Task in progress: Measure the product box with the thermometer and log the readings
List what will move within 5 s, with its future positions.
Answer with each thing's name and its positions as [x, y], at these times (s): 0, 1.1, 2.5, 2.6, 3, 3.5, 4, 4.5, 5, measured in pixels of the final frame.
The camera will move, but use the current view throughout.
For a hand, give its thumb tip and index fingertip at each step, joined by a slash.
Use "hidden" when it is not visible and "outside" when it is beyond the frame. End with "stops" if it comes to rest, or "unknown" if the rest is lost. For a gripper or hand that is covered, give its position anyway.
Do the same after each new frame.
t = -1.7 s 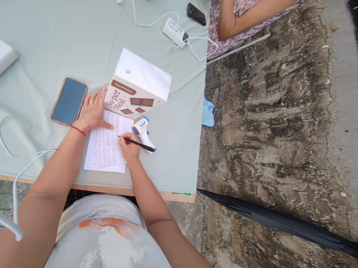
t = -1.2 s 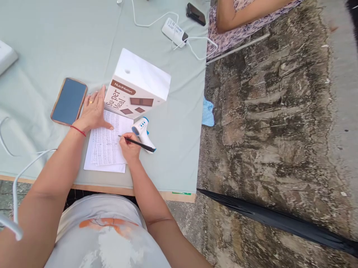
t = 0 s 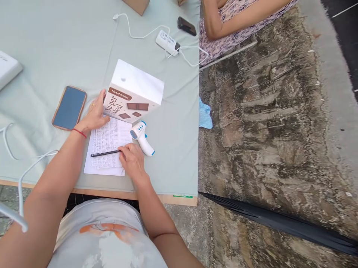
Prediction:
white and brown Super Meal box: hidden [126, 89] hidden hidden [127, 89] [127, 88] [131, 90] [134, 95] [134, 95]
white and blue infrared thermometer: [142, 138] [139, 132] [138, 104] [138, 104] [137, 125] [135, 148] [139, 138] [140, 141] [140, 141]
black pen: [106, 153] [107, 152] [107, 152] [107, 152] [107, 152] [107, 152] [107, 152] [107, 152] [137, 149]
right hand: [123, 151]/[116, 149] [131, 136]/[142, 126] [134, 104]/[130, 111] [134, 104]/[130, 112] [130, 129]/[131, 131] [128, 152]/[129, 151] [134, 146]/[140, 137] [119, 154]/[117, 153] [120, 141]/[121, 143]

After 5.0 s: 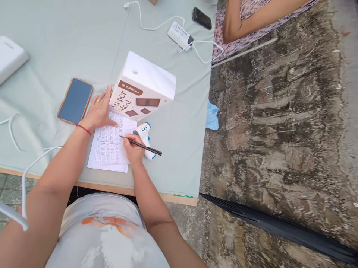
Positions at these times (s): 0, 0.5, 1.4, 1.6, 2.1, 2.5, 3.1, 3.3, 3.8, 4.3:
black pen: [141, 145] [142, 143] [139, 144] [138, 144] [139, 144] [139, 144] [139, 145] [141, 146] [140, 145] [136, 154]
left hand: [119, 129]/[113, 87] [120, 125]/[111, 90] [120, 130]/[109, 95] [120, 130]/[109, 95] [119, 129]/[109, 94] [119, 129]/[109, 95] [118, 129]/[109, 95] [117, 129]/[108, 95] [117, 128]/[108, 95] [114, 123]/[107, 94]

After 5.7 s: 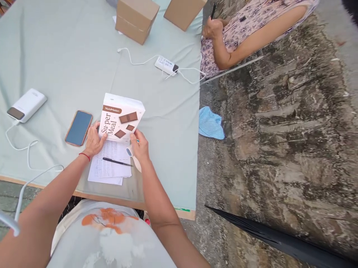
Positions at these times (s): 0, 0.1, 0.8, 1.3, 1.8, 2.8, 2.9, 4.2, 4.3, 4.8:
white and brown Super Meal box: [120, 118] [122, 119] [123, 122] [123, 118] [123, 118] [123, 116] [123, 116] [126, 117] stops
white and blue infrared thermometer: [135, 159] [135, 159] [138, 154] [139, 152] [124, 147] [126, 146] [125, 146] [144, 156] stops
black pen: [117, 162] [117, 162] [117, 162] [117, 162] [117, 162] [117, 162] [117, 162] [117, 162] [118, 163] [134, 171]
right hand: [132, 134]/[131, 130] [133, 144]/[136, 136] [133, 129]/[133, 129] [138, 161]/[142, 155] [119, 155]/[121, 151] [120, 149]/[121, 152] [119, 149]/[121, 152] [132, 160]/[133, 156] [126, 164]/[125, 163] [127, 159]/[128, 158]

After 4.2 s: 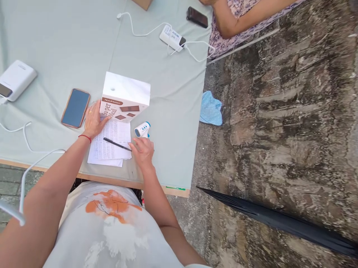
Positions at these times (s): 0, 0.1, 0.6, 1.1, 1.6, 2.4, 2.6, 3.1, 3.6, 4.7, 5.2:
black pen: [117, 144] [117, 144] [133, 149] [130, 143] [129, 143] [131, 143] [131, 143] [132, 143] [132, 143] [128, 152] [128, 152]
left hand: [112, 116]/[104, 101] [112, 115]/[104, 101] [113, 116]/[105, 102] [116, 124]/[105, 103] [118, 123]/[106, 102] [119, 122]/[105, 102] [119, 122]/[105, 102] [117, 125]/[106, 101] [118, 124]/[106, 102] [112, 118]/[104, 102] [108, 118]/[99, 102]
right hand: [130, 143]/[131, 139] [123, 147]/[123, 147] [125, 142]/[126, 141] [119, 139]/[120, 141] [119, 139]/[119, 141] [119, 139]/[120, 141] [119, 139]/[120, 142] [120, 139]/[121, 141] [121, 139]/[122, 142] [131, 126]/[134, 118] [134, 114]/[127, 114]

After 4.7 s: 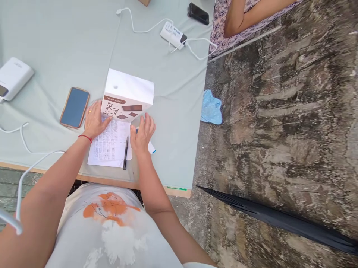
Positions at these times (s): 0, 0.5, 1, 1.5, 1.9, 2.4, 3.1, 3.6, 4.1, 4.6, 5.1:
white and blue infrared thermometer: [149, 145] [149, 145] [144, 132] [126, 127] [123, 125] [131, 129] [142, 136] [145, 132] [146, 135] stops
black pen: [126, 153] [126, 153] [126, 153] [126, 153] [126, 153] [126, 153] [126, 153] [126, 153] [132, 156] [137, 147] [133, 144]
left hand: [112, 118]/[104, 101] [108, 118]/[98, 102] [108, 115]/[100, 102] [108, 115]/[100, 101] [108, 115]/[100, 101] [108, 115]/[100, 101] [108, 115]/[100, 100] [109, 118]/[100, 98] [112, 120]/[103, 100] [117, 128]/[103, 97] [114, 127]/[104, 99]
right hand: [132, 126]/[134, 118] [135, 114]/[128, 113] [138, 140]/[146, 133] [119, 132]/[121, 136] [118, 129]/[118, 132] unknown

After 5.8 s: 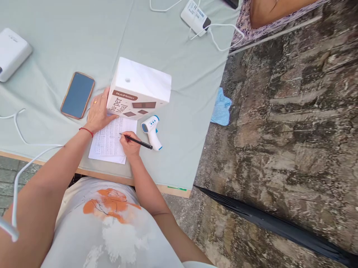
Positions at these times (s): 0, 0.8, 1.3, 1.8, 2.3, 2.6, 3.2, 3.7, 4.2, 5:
white and brown Super Meal box: [139, 90] [139, 90] [139, 90] [139, 90] [139, 90] [138, 90] [135, 86] [133, 85] stops
white and blue infrared thermometer: [152, 131] [152, 131] [152, 131] [152, 131] [152, 131] [152, 131] [150, 126] [147, 127] [133, 119] [132, 122]
black pen: [136, 141] [137, 140] [138, 141] [140, 141] [139, 141] [138, 149] [121, 148] stops
left hand: [120, 116]/[111, 90] [121, 115]/[110, 91] [122, 116]/[111, 92] [122, 115]/[110, 91] [122, 115]/[110, 90] [118, 112]/[110, 88] [110, 104]/[105, 90] stops
right hand: [122, 136]/[121, 136] [123, 136]/[122, 136] [124, 135]/[122, 136] [126, 136]/[124, 137] [125, 135]/[124, 137] [130, 135]/[128, 133] [138, 137]/[139, 127] [139, 131]/[138, 131] [126, 122]/[123, 125] [124, 125]/[125, 127]

